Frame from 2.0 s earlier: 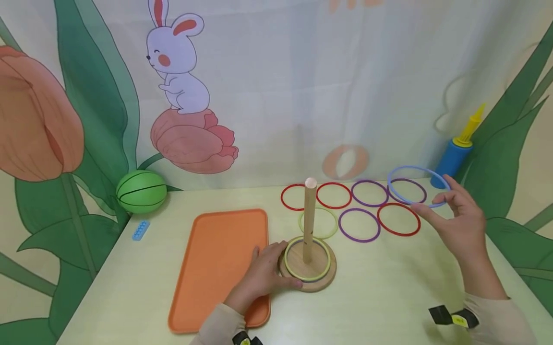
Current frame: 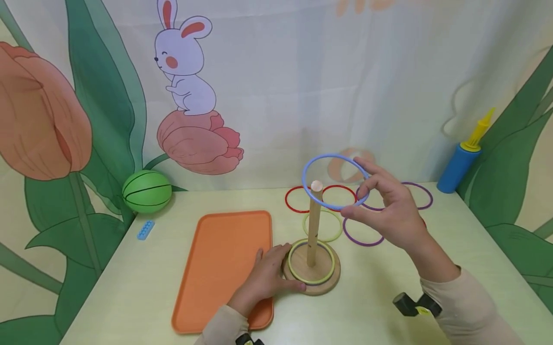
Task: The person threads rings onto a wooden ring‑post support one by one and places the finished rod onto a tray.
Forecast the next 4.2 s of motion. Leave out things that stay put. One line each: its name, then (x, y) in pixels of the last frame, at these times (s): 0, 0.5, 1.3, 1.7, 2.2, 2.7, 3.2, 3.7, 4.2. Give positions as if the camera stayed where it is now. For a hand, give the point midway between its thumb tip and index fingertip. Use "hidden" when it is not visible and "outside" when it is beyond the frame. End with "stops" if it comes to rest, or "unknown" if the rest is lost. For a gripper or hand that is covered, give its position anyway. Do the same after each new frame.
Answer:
blue plastic ring: (336, 182) (329, 194) (323, 232) (319, 241) (314, 257) (313, 261) stops
right hand: (347, 204) (342, 218) (335, 252) (329, 258) (324, 269) (322, 272) (316, 267) (314, 267) (315, 262)

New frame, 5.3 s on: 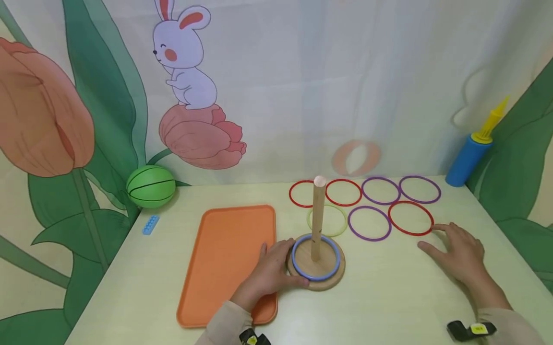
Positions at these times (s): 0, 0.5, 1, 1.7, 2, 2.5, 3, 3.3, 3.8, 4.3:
red plastic ring: (410, 218) (427, 229) (427, 230) (430, 226) (433, 223) (433, 220) (424, 211) (419, 207) (411, 195) (408, 185)
right hand: (415, 232) (415, 239) (415, 238) (420, 234) (422, 232) (421, 228) (415, 220) (411, 216) (406, 208) (404, 200)

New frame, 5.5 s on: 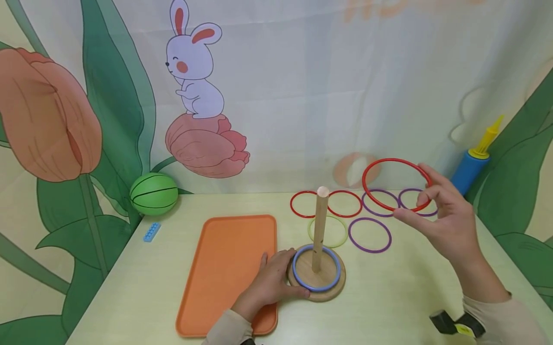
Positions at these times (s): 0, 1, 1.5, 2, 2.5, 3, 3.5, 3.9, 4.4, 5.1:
red plastic ring: (397, 186) (345, 189) (335, 202) (332, 220) (328, 232) (327, 243) (322, 252) (319, 259) (318, 264) (319, 265)
right hand: (398, 207) (355, 213) (347, 227) (342, 245) (337, 257) (334, 265) (330, 271) (325, 276) stops

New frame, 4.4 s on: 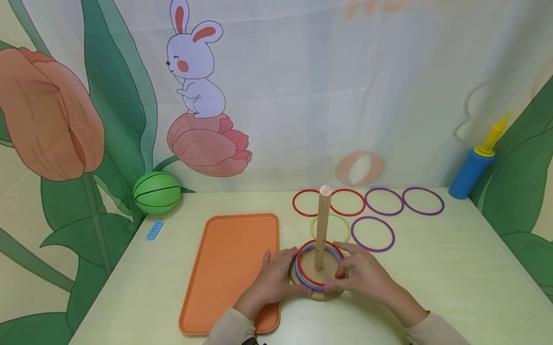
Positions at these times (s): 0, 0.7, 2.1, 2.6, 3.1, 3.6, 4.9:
purple plastic ring: (373, 234) (373, 234) (373, 234) (373, 234) (387, 241) (394, 231) (399, 217)
right hand: (327, 277) (326, 276) (327, 261) (364, 245) (378, 253) (385, 242) (394, 229)

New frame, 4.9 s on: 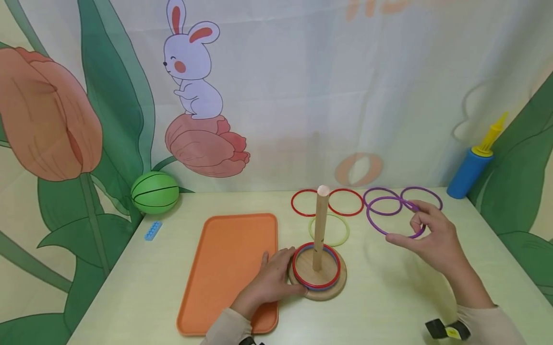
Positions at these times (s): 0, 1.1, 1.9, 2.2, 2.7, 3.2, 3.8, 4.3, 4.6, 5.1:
purple plastic ring: (396, 218) (393, 203) (374, 184) (357, 184) (337, 194) (332, 208) (327, 222) (324, 236) (321, 240) (319, 248)
right hand: (392, 229) (396, 220) (381, 204) (366, 203) (348, 216) (343, 229) (338, 239) (333, 251) (330, 257) (327, 262)

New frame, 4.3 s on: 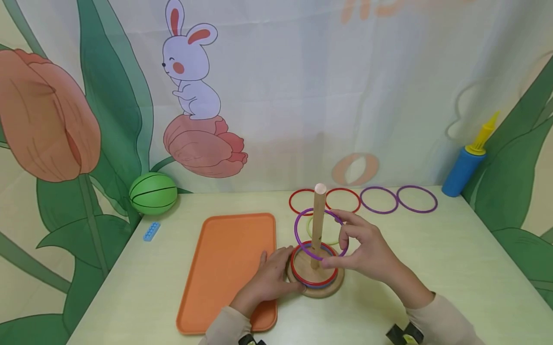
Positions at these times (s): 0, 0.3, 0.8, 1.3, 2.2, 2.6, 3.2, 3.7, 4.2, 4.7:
purple plastic ring: (321, 235) (319, 239) (316, 247) (315, 256) (315, 262) stops
yellow-green plastic ring: (327, 228) (327, 228) (327, 228) (327, 228) (327, 228) (327, 228) (327, 228) (346, 237) (352, 236) (354, 229)
right hand: (330, 250) (328, 255) (325, 261) (323, 270) (320, 273) (319, 269) (338, 236) (346, 248) (350, 244) (352, 237)

